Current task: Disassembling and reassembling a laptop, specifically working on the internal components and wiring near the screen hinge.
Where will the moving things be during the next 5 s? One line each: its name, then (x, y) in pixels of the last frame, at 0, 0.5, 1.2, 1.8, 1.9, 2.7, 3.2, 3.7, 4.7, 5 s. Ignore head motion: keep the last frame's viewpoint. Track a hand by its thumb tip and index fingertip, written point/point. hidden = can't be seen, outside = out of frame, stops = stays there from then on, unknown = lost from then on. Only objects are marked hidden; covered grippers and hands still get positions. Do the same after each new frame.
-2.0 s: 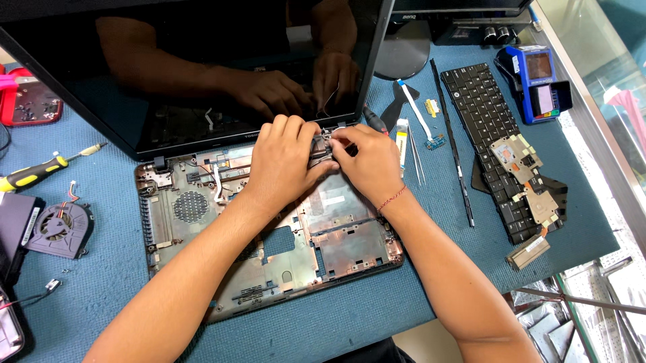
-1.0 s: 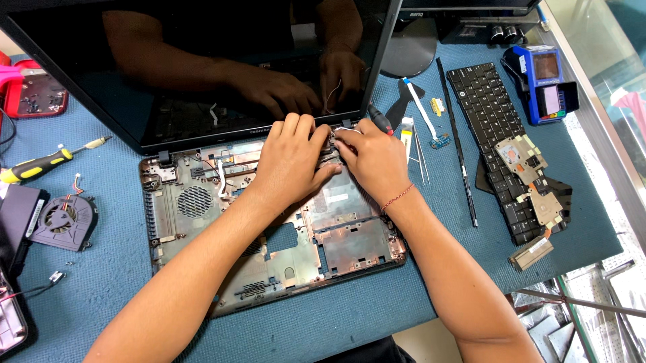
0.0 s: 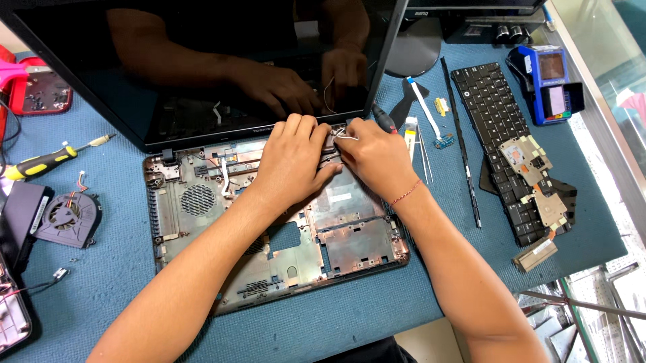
thin white wire: (345, 136) (345, 134) (356, 126) (342, 135) (342, 137) stops
thin black wire: (331, 155) (331, 155) (331, 155) (331, 155) (331, 155) (333, 164) (333, 164) (320, 167) (315, 162) (308, 165)
left hand: (336, 168)/(326, 130) (335, 171)/(326, 131) (346, 178)/(335, 135) (341, 182)/(336, 141) (343, 182)/(336, 141) (346, 183)/(336, 138) (343, 189)/(334, 139) (305, 181)/(301, 170) (292, 165)/(288, 164) (290, 164)/(286, 167)
right hand: (339, 146)/(347, 147) (348, 149)/(343, 144) (351, 143)/(350, 138) (355, 160)/(345, 145) (352, 163)/(344, 150) (353, 177)/(345, 158) (357, 168)/(348, 160) (343, 164)/(337, 157) (345, 166)/(334, 158) (334, 173)/(322, 166)

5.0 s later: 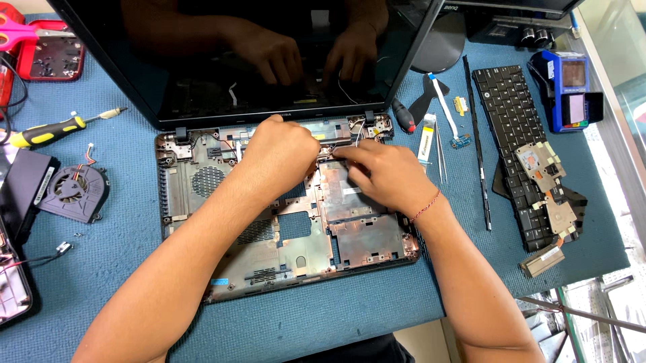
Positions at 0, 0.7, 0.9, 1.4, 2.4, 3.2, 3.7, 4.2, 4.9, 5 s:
thin white wire: (360, 132) (360, 132) (360, 132) (360, 132) (360, 132) (365, 137) (375, 138) (372, 140) stops
thin black wire: (328, 154) (331, 153) (330, 153) (323, 151) (326, 153) (353, 156) stops
left hand: (305, 153)/(302, 156) (317, 159)/(314, 158) (316, 163)/(313, 154) (294, 179)/(291, 162) (298, 161)/(293, 159) (331, 163)/(339, 138) (337, 170)/(335, 150) stops
right hand: (351, 165)/(339, 157) (349, 167)/(337, 157) (348, 167)/(335, 157) (351, 165)/(339, 153) (351, 165)/(339, 151) (377, 148)/(374, 142) (391, 129)/(386, 118) (372, 146)/(369, 139) (367, 134)/(367, 124) (365, 134)/(364, 122)

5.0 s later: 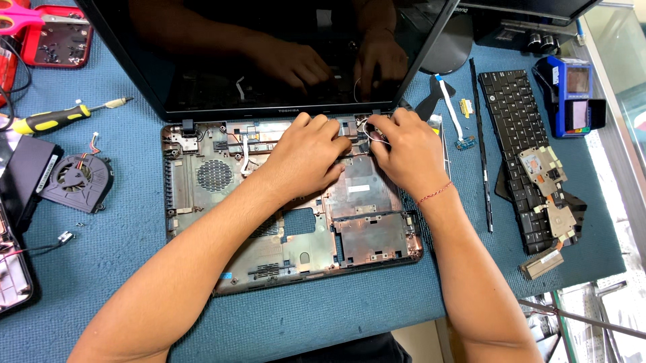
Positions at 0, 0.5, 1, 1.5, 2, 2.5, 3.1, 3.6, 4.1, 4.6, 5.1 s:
left hand: (341, 167)/(340, 147) (341, 168)/(340, 147) (342, 170)/(339, 149) (341, 169)/(341, 148) (367, 176)/(359, 133) (371, 178)/(364, 137) (368, 180)/(363, 140) (375, 177)/(365, 135) (378, 179)/(367, 133) (377, 175)/(368, 131) (373, 181)/(369, 147)
right hand: (372, 133)/(372, 121) (374, 142)/(369, 127) (379, 154)/(372, 138) (384, 144)/(381, 141) (383, 138)/(389, 141) (381, 146)/(382, 145) (387, 142)/(389, 142) (385, 147)/(388, 147) (389, 146)/(390, 145) (386, 147)/(382, 146) (379, 151)/(379, 141)

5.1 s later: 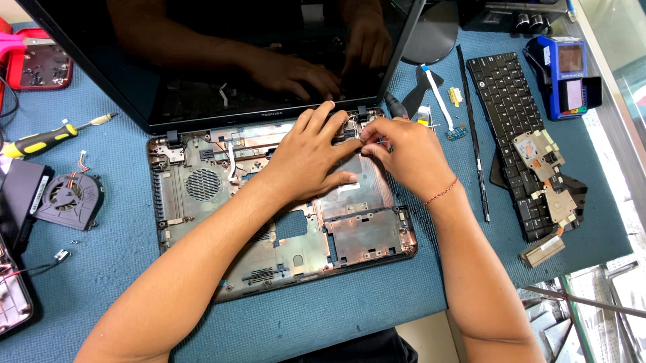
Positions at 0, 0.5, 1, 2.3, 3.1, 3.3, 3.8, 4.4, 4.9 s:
thin white wire: (361, 140) (359, 141) (361, 154) (366, 137) (372, 136) (364, 149) (354, 158) (364, 162) (350, 164)
left hand: (360, 179)/(355, 144) (352, 183)/(350, 125) (343, 173)/(343, 131) (334, 159)/(334, 126) (335, 159)/(335, 127) (346, 161)/(346, 138) (353, 165)/(349, 157) (348, 172)/(351, 151) (341, 169)/(341, 140)
right hand: (366, 147)/(364, 138) (372, 154)/(365, 149) (356, 154)/(359, 149) (362, 141)/(360, 138) (366, 141)/(367, 136) (357, 148)/(359, 144) (360, 165)/(351, 137) (402, 142)/(366, 123) (355, 164)/(353, 158)

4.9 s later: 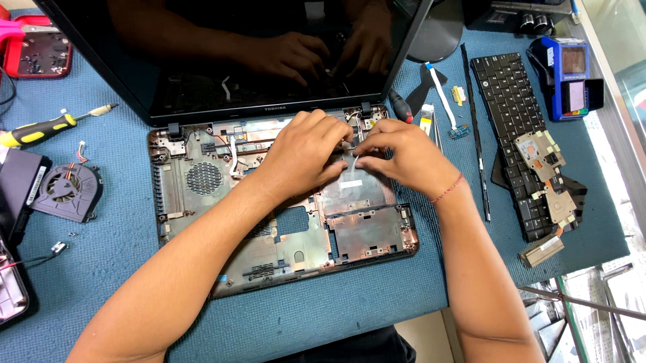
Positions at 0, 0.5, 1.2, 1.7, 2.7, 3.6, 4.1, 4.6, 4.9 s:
thin white wire: (354, 161) (353, 161) (352, 151) (346, 149) (347, 146) (345, 147) (354, 149) stops
left hand: (345, 166)/(346, 137) (354, 190)/(323, 173) (339, 166)/(331, 155) (326, 144)/(320, 142) (331, 133)/(320, 137) (330, 149)/(329, 143) (341, 145)/(336, 148) (338, 162)/(343, 149) (337, 165)/(343, 150)
right hand: (359, 161)/(357, 155) (362, 155)/(361, 147) (367, 151)/(368, 148) (370, 156)/(363, 147) (368, 149)/(369, 145) (370, 161)/(361, 148) (376, 153)/(366, 146) (378, 154)/(361, 145) (382, 150)/(366, 141)

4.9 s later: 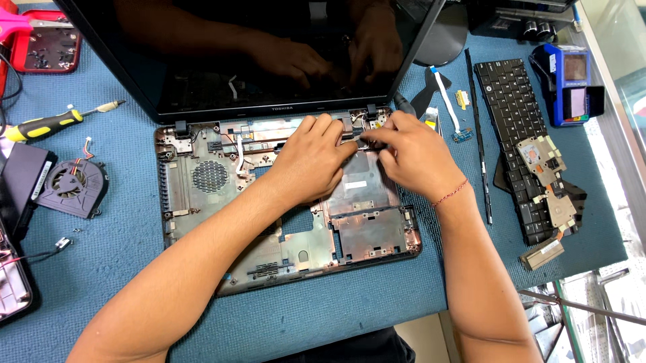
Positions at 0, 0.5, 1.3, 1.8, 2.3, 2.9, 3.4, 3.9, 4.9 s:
left hand: (342, 165)/(347, 150) (342, 166)/(350, 150) (343, 167)/(352, 146) (343, 166)/(351, 147) (343, 167)/(351, 149) (338, 162)/(345, 141) (338, 161)/(344, 147) (341, 164)/(345, 151) (358, 138)/(350, 136)
right hand: (386, 151)/(370, 142) (389, 159)/(368, 151) (387, 158)/(373, 150) (387, 160)/(372, 144) (390, 162)/(377, 149) (386, 165)/(375, 148) (388, 157)/(371, 146) (384, 157)/(370, 144) (372, 145)/(380, 145)

